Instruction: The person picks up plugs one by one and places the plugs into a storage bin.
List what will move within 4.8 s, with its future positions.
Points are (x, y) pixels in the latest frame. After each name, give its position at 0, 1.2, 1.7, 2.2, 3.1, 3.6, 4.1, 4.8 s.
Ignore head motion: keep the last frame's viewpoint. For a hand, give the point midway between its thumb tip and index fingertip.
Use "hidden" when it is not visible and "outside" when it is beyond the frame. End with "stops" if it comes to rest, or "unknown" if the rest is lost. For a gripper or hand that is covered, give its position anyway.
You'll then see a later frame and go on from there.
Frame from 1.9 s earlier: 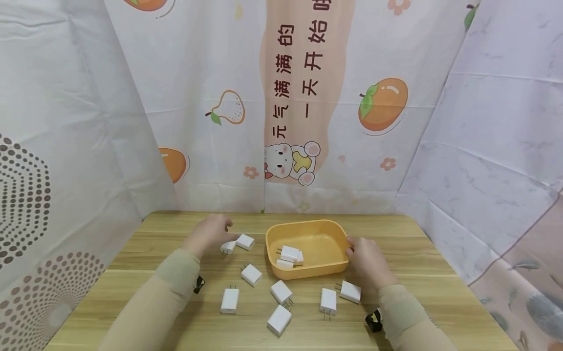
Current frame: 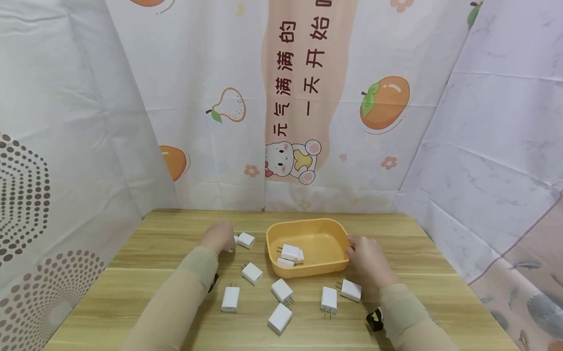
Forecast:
white charger plug: (233, 244) (235, 242) (234, 232) (241, 215) (260, 220) (275, 235) (288, 246) (290, 259)
left hand: (232, 247) (234, 248) (233, 243) (246, 221) (264, 226) (280, 240) (292, 252) (292, 254)

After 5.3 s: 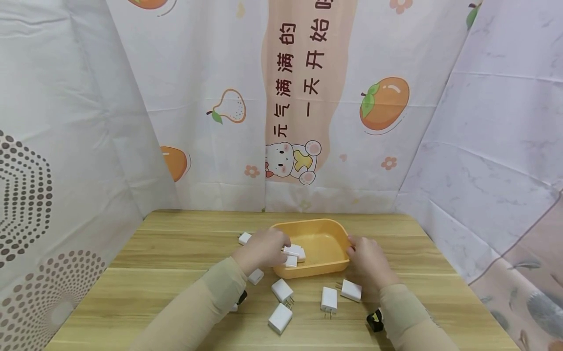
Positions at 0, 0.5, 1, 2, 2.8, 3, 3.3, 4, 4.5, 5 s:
left hand: (290, 253) (291, 252) (286, 231) (257, 226) (249, 229) (250, 231) (250, 235) (250, 239) (248, 244) (247, 244)

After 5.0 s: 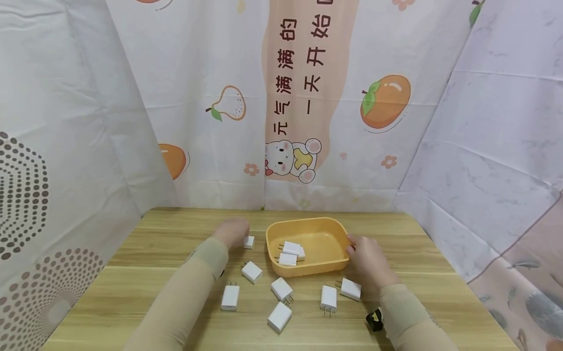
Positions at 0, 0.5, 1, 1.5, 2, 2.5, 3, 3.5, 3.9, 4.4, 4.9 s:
white charger plug: (248, 241) (248, 241) (248, 241) (246, 240) (243, 224) (254, 217) (270, 221) (275, 228) (287, 238) (297, 246) (297, 249)
left hand: (247, 242) (244, 248) (244, 248) (247, 246) (248, 232) (259, 224) (275, 227) (281, 233) (292, 243) (301, 250) (305, 255)

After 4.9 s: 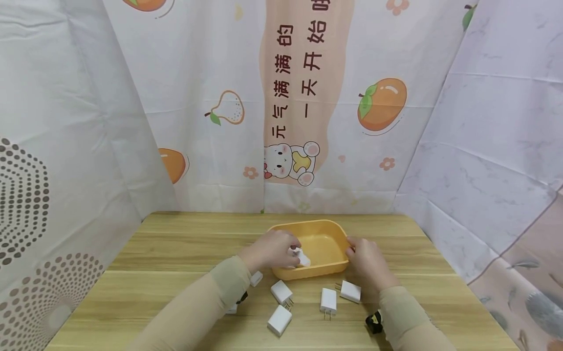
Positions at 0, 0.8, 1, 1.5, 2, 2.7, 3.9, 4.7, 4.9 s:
left hand: (304, 257) (305, 257) (303, 255) (288, 255) (274, 259) (254, 268) (236, 302) (240, 307) (239, 307)

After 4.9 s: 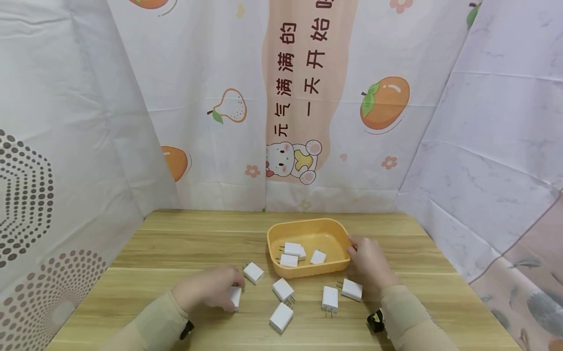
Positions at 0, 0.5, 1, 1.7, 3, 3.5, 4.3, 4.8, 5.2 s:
white charger plug: (234, 298) (235, 297) (237, 292) (244, 275) (264, 257) (272, 244) (279, 235) (280, 235) (281, 242)
left hand: (241, 304) (243, 304) (246, 299) (254, 277) (275, 257) (283, 245) (289, 236) (290, 238) (287, 241)

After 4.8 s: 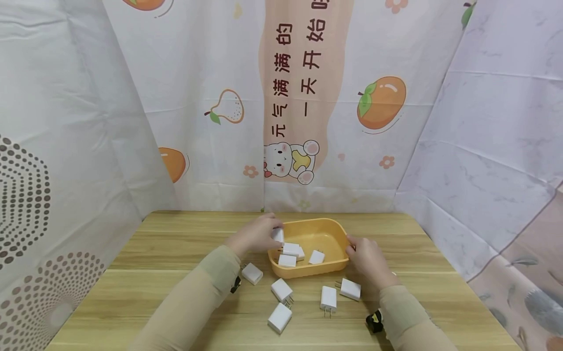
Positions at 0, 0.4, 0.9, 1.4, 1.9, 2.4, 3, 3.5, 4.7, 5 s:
left hand: (288, 238) (285, 241) (284, 242) (283, 242) (274, 241) (266, 242) (259, 247) (260, 255) (257, 276) (258, 278)

